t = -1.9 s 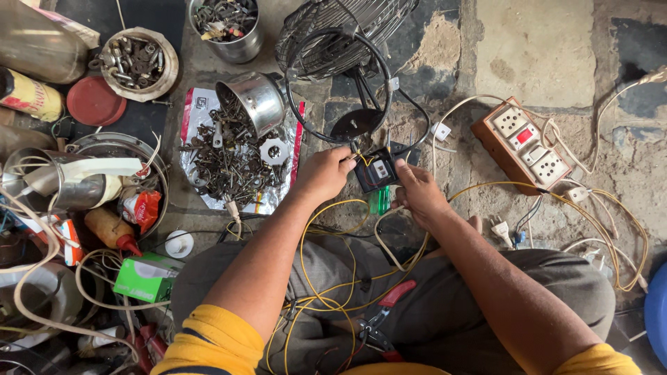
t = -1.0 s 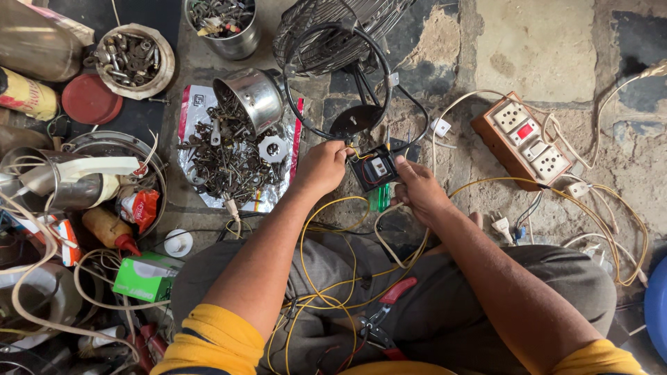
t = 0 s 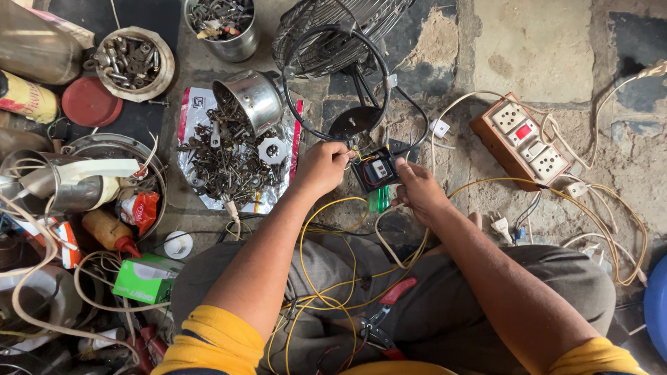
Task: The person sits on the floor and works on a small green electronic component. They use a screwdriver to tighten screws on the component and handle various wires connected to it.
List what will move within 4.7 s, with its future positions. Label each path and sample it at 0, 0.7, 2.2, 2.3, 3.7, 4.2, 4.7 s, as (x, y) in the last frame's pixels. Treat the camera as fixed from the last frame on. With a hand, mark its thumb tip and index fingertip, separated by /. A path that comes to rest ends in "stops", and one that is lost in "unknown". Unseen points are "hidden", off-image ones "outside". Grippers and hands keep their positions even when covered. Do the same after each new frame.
small black transformer box with leads: (375, 170) (374, 175) (367, 181) (365, 183) (373, 178) stops
cream power cord: (390, 252) (390, 252) (377, 266) (378, 266) (373, 269) stops
left hand: (347, 155)/(348, 158) (351, 161)/(348, 165) (357, 180)/(355, 173) (366, 174)/(364, 171) (372, 188)/(367, 183) (379, 184)/(377, 182) (370, 174)/(362, 173)
right hand: (400, 160)/(393, 164) (394, 164)/(387, 173) (374, 202)/(367, 198) (374, 201)/(367, 197) (390, 173)/(382, 165) (397, 167)/(395, 170) (392, 175)/(386, 168)

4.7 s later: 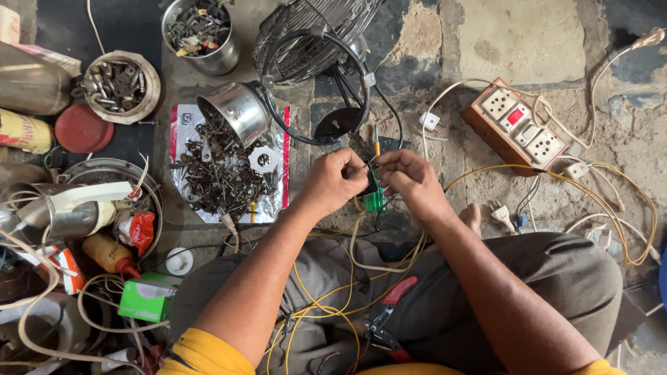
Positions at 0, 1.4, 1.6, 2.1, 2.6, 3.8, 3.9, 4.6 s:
left hand: (366, 173)/(359, 173) (358, 170)/(352, 172) (359, 171)/(353, 173) (361, 174)/(353, 173) (361, 172)/(356, 169) (342, 162)/(336, 163) (343, 160)/(337, 162) (355, 159)/(350, 160)
right hand: (388, 171)/(382, 165) (379, 168)/(372, 168) (382, 165)/(373, 167) (386, 169)/(374, 164) (376, 168)/(374, 167) (362, 169)/(365, 162) (362, 172)/(366, 167) (360, 178)/(365, 173)

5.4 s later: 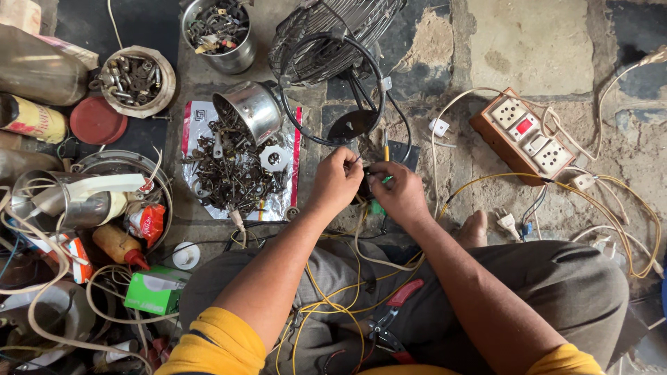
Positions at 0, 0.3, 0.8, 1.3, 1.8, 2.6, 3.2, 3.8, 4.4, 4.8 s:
long yellow wire: (325, 299) (324, 299) (325, 299) (326, 301) (326, 301) (335, 295) (338, 293) (338, 294) (334, 294) (330, 294)
right hand: (373, 181)/(375, 167) (371, 178)/(374, 174) (372, 186)/(370, 177) (369, 180)/(372, 177) (372, 176)/(373, 169) (380, 167)/(377, 168) (389, 171)/(386, 156) (379, 170)/(379, 166) (372, 171)/(373, 168) (375, 165)/(370, 167)

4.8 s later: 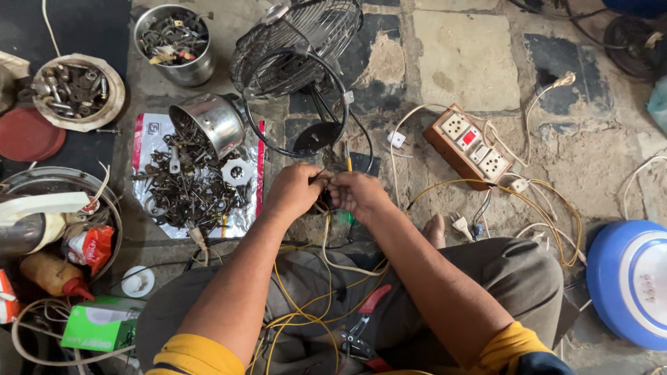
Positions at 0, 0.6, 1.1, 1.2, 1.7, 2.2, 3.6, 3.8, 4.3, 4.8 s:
small black transformer box with leads: (325, 196) (328, 198) (338, 194) (338, 195) (334, 196) (335, 194) (334, 194) (331, 194) (328, 194) (338, 190)
cream power cord: (347, 268) (352, 267) (351, 267) (351, 266) (355, 263) (355, 262) (353, 261) (351, 262) (346, 263) (356, 257)
long yellow wire: (298, 310) (302, 308) (304, 307) (305, 307) (309, 307) (310, 307) (309, 302) (307, 302) (301, 303) (312, 300)
right hand: (337, 178)/(333, 180) (341, 179)/(335, 181) (345, 185)/(344, 171) (343, 188)/(340, 173) (338, 177)/(335, 187) (343, 177)/(341, 185) (342, 188)/(343, 178) (340, 182)/(343, 177) (333, 188)/(337, 182) (338, 175)/(342, 169)

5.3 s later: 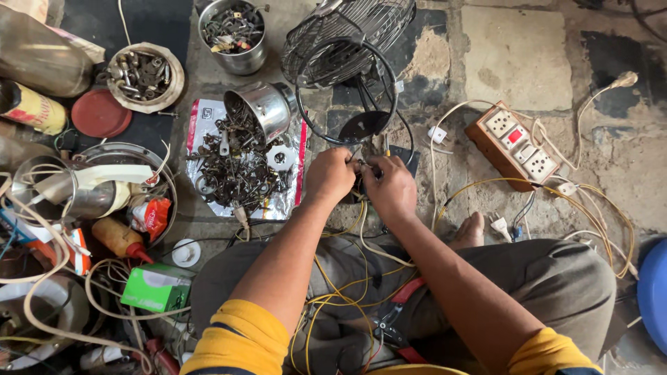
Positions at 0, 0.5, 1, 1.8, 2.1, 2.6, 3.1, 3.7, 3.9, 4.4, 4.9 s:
small black transformer box with leads: (362, 183) (365, 186) (371, 179) (375, 182) (374, 184) (371, 187) (372, 183) stops
left hand: (358, 163)/(352, 163) (365, 154)/(363, 151) (362, 157)/(362, 156) (369, 180)/(367, 160) (363, 174)/(365, 165) (364, 175)/(368, 175) (362, 170)/(358, 165) (362, 174)/(357, 170) (358, 176)/(358, 167) (360, 183)/(362, 185) (365, 188)/(363, 187)
right hand: (366, 169)/(372, 161) (366, 168)/(369, 163) (410, 166)/(411, 156) (384, 188)/(391, 176) (383, 189)/(392, 180) (378, 184)/(381, 173) (389, 173)/(393, 164) (382, 217)/(380, 207) (384, 211)/(383, 198) (387, 216)/(389, 200) (386, 216)/(386, 200)

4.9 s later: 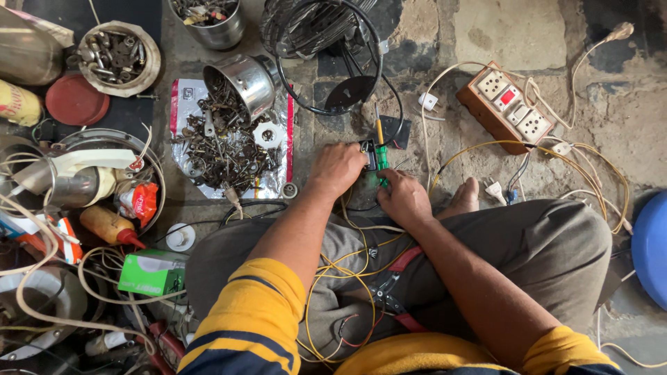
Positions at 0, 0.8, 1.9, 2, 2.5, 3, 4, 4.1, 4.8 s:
left hand: (360, 165)/(357, 163) (363, 152)/(358, 150) (360, 150)/(361, 123) (363, 151)/(363, 127) (369, 156)/(365, 149) (357, 149)/(354, 148) (135, 209)/(129, 194) (132, 187)/(128, 175) (270, 168)/(273, 162)
right hand: (381, 191)/(381, 175) (382, 178)/(384, 171) (366, 145)/(363, 151) (367, 142)/(366, 148) (372, 136)/(368, 146) (467, 172)/(470, 157) (504, 196)/(506, 182) (461, 231)/(456, 217) (398, 338)/(388, 333)

